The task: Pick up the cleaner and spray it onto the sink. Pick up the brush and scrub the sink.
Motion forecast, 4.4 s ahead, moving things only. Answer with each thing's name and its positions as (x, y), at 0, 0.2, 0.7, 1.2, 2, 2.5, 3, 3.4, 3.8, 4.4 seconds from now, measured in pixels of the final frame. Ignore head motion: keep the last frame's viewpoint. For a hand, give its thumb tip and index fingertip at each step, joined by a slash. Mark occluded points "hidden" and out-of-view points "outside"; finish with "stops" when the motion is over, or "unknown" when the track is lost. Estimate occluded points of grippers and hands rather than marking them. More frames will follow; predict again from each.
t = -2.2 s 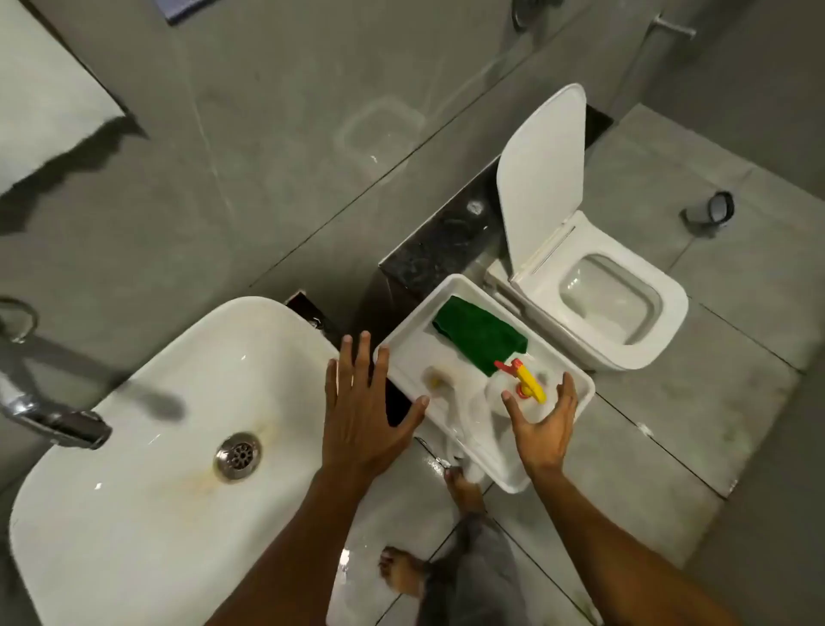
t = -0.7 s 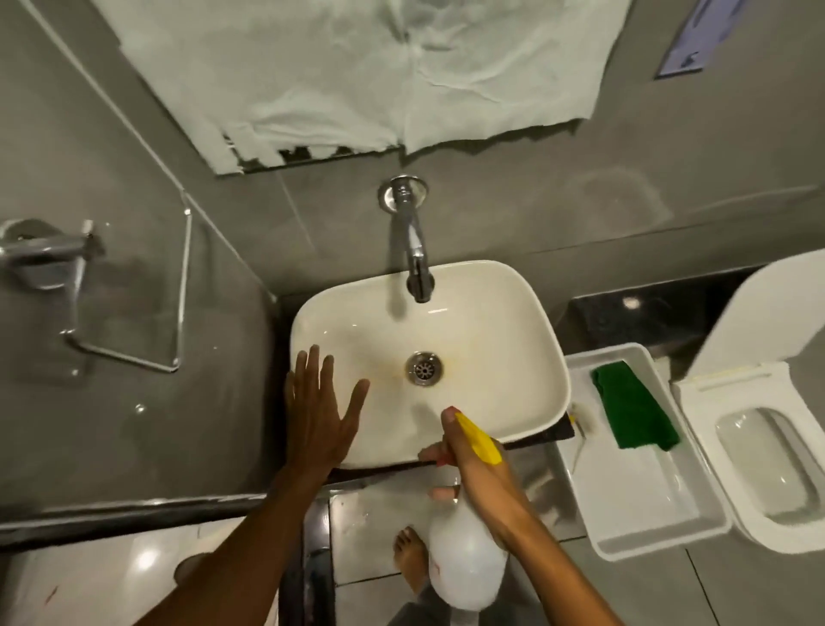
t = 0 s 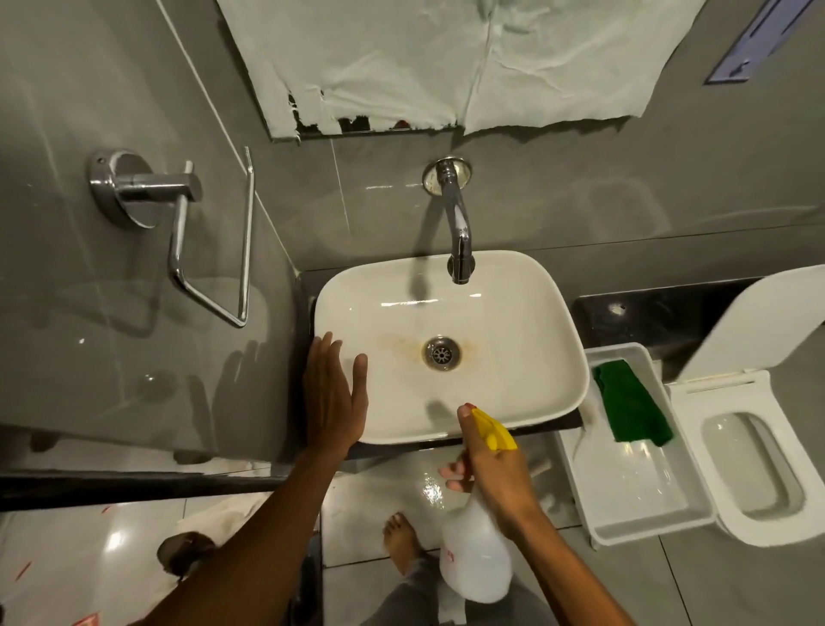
white spray bottle with yellow and red trigger: (478, 519) (493, 512) (533, 528) (475, 543) (503, 527) (535, 518) (638, 472) (690, 448) (674, 445) (660, 459)
left hand: (359, 357)/(341, 343) (361, 358)/(343, 343) (364, 361)/(346, 348) (363, 360)/(343, 349) (364, 361)/(345, 349) (380, 364)/(353, 351) (571, 380)/(540, 344) (631, 392)/(601, 349) (619, 387)/(594, 349) (621, 386)/(593, 350)
right hand: (465, 407)/(452, 418) (490, 405)/(475, 427) (551, 418)/(528, 433) (456, 429)/(446, 435) (507, 418)/(492, 423) (552, 423)/(532, 425) (659, 414)/(652, 404) (694, 415)/(697, 412) (680, 422)/(669, 423) (602, 446)/(606, 455)

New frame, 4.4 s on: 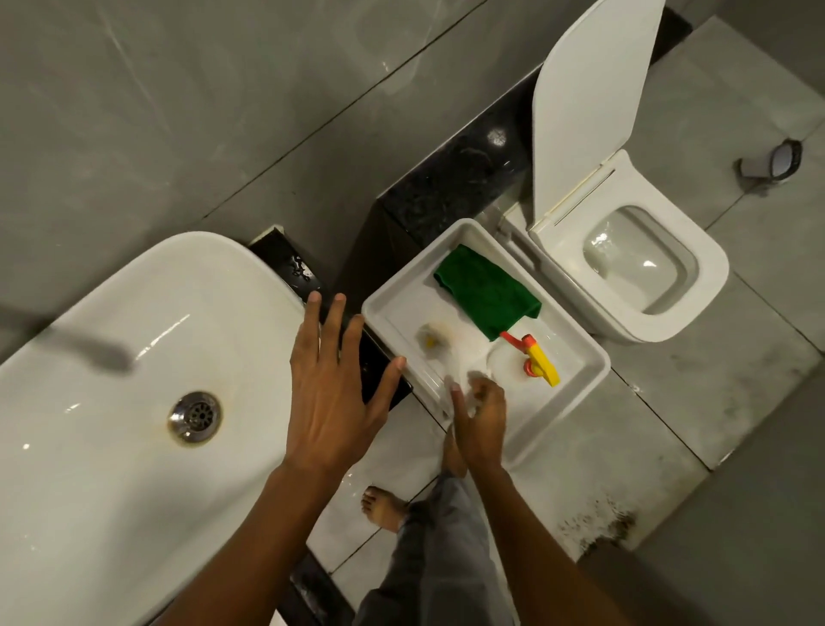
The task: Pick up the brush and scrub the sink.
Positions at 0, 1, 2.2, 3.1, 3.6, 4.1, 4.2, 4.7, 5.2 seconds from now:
white scrub brush with yellow spot: (442, 360) (308, 264) (98, 514) (236, 385) (104, 448) (196, 464) (135, 530) (236, 351) (211, 462)
left hand: (395, 353)/(353, 313) (216, 414)/(195, 379) outside outside (4, 564)/(4, 530) (1, 557)/(2, 529) (5, 556)/(4, 529) outside/(6, 534) outside/(4, 551)
right hand: (457, 384)/(471, 382) (325, 318)/(326, 328) (125, 542)/(148, 521) (252, 425)/(281, 409) (119, 493)/(144, 471) (238, 483)/(238, 498) (186, 532)/(177, 558) (248, 404)/(275, 380) (238, 501)/(256, 495)

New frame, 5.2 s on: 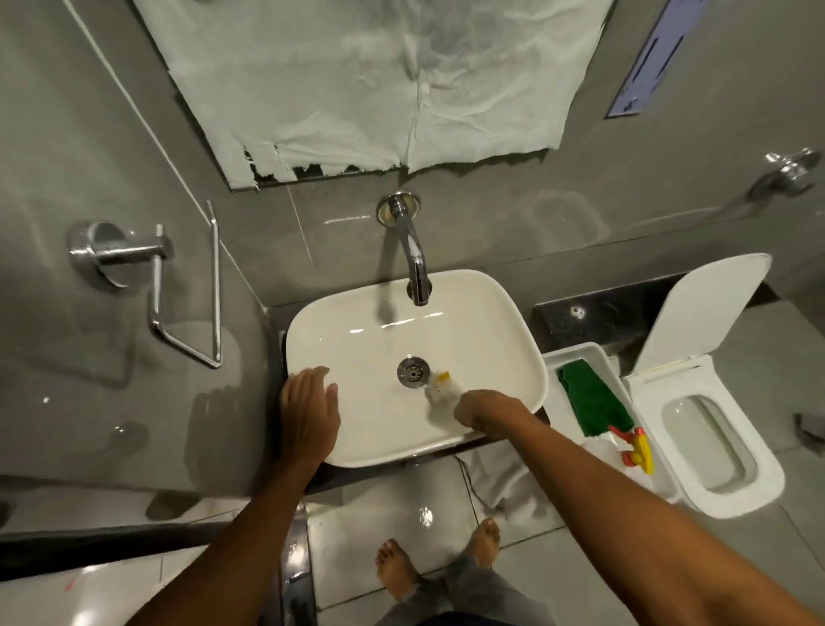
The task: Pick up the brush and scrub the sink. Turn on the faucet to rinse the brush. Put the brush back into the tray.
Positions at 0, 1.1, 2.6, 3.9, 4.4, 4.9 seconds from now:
white scrub brush with yellow spot: (447, 392) (426, 360) (437, 367) (419, 354) (437, 340) (498, 340)
left hand: (331, 387)/(326, 381) (439, 286)/(413, 289) (426, 297)/(422, 288) (432, 283)/(404, 287) (430, 281)/(402, 280) (455, 332)/(440, 349)
right hand: (469, 417)/(468, 424) (440, 387)/(435, 390) (452, 378)/(431, 394) (439, 375)/(438, 380) (452, 360)/(450, 370) (511, 370)/(505, 366)

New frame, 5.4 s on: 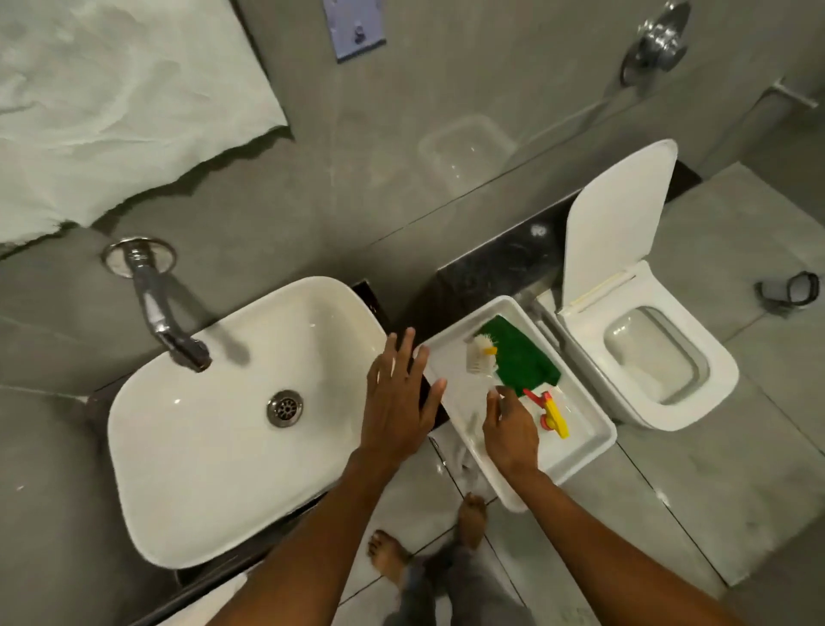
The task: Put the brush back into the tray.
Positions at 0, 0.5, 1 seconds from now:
white scrub brush with yellow spot: (485, 363) (464, 383) (467, 389)
right hand: (495, 392)/(493, 393) (478, 400)/(476, 399) (480, 411)/(485, 402)

